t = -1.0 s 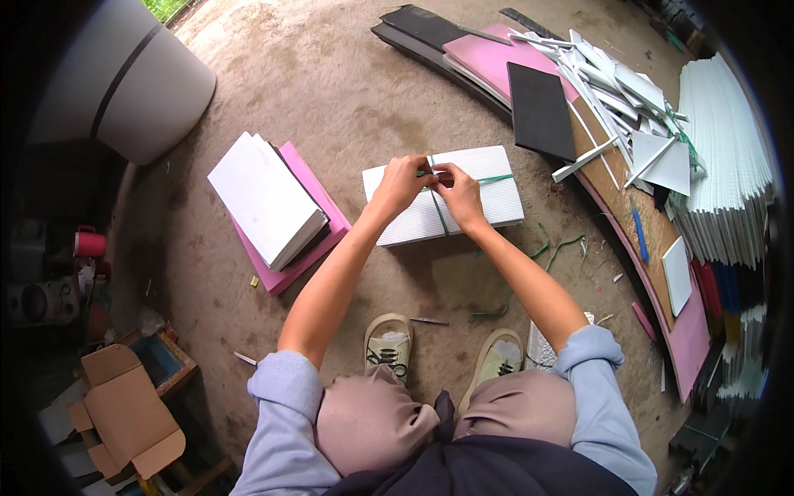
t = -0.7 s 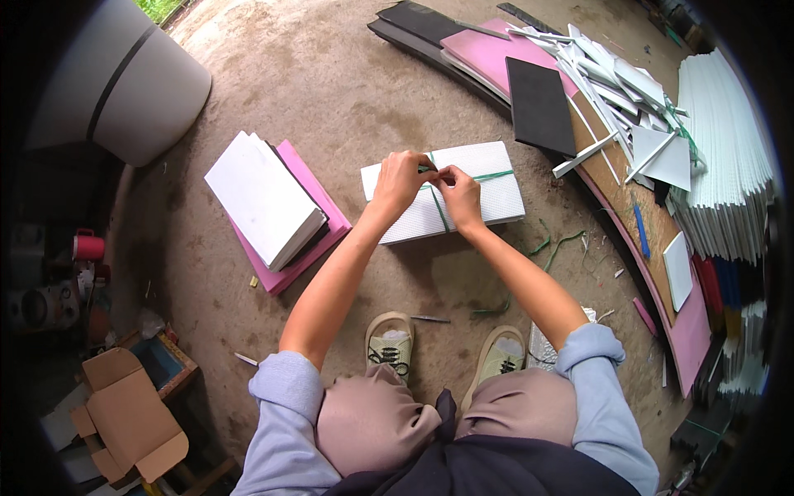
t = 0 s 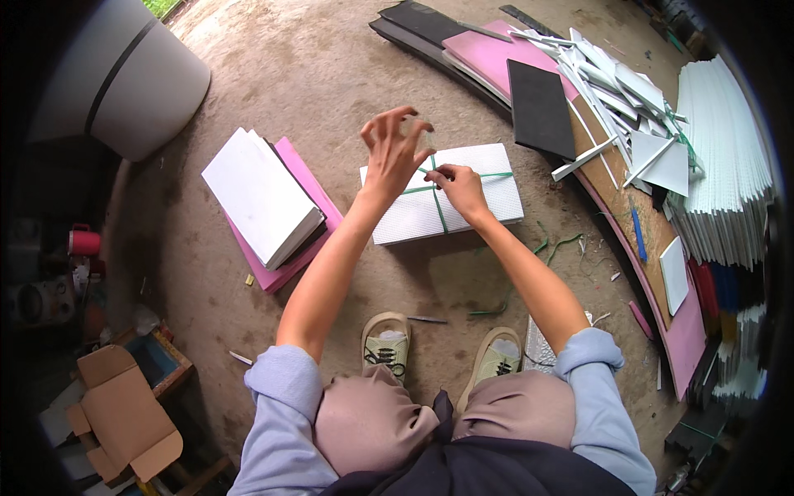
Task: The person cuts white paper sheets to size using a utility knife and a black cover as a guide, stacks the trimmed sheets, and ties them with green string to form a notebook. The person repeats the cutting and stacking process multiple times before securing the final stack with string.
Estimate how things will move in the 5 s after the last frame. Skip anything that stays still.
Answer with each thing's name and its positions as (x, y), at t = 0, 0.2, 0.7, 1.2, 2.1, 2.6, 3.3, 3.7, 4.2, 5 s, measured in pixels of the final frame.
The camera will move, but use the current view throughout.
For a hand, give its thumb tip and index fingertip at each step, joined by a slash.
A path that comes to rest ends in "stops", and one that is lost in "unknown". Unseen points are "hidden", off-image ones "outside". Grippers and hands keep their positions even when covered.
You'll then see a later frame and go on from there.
left hand: (430, 152)/(424, 136) (430, 169)/(426, 152) (438, 170)/(431, 166) (437, 189)/(430, 187) (441, 178)/(438, 174) (418, 167)/(421, 161) (438, 132)/(431, 145) (430, 133)/(426, 148) (450, 165)/(438, 152) (440, 186)/(436, 181)
right hand: (430, 175)/(429, 179) (439, 173)/(434, 179) (444, 185)/(443, 181) (445, 186)/(442, 177) (442, 177)/(444, 164) (468, 154)/(458, 175) (462, 172)/(464, 201) (471, 197)/(477, 223) (473, 182)/(469, 209) (444, 157)/(437, 157)

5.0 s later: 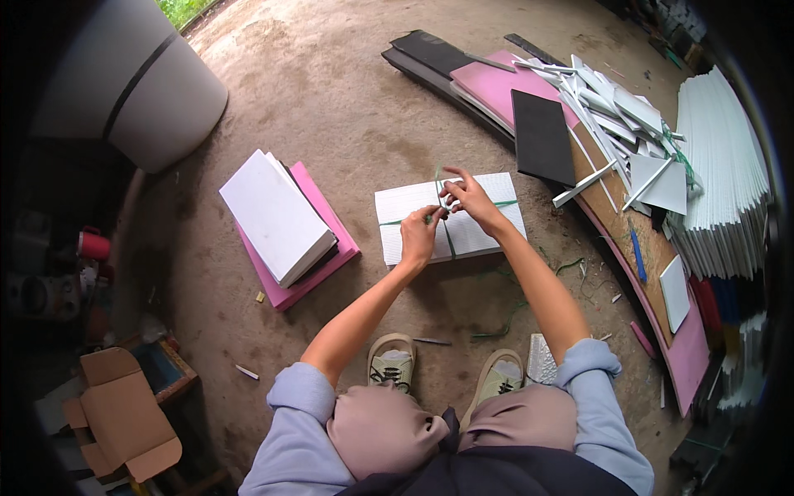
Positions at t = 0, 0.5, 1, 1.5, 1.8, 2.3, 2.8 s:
green string: (444, 211) (441, 212) (442, 211) (445, 208) (444, 216) (444, 218) (443, 230)
left hand: (445, 214)/(442, 208) (437, 210)/(432, 214) (438, 208)/(439, 211) (436, 206)/(436, 200) (416, 200)/(416, 196) (427, 203)/(417, 201) (426, 216)/(421, 216)
right hand: (450, 186)/(443, 185) (449, 211)/(445, 204) (451, 208)/(453, 202) (460, 213)/(457, 210) (469, 231)/(466, 228) (466, 240)/(470, 238) (473, 255)/(481, 253)

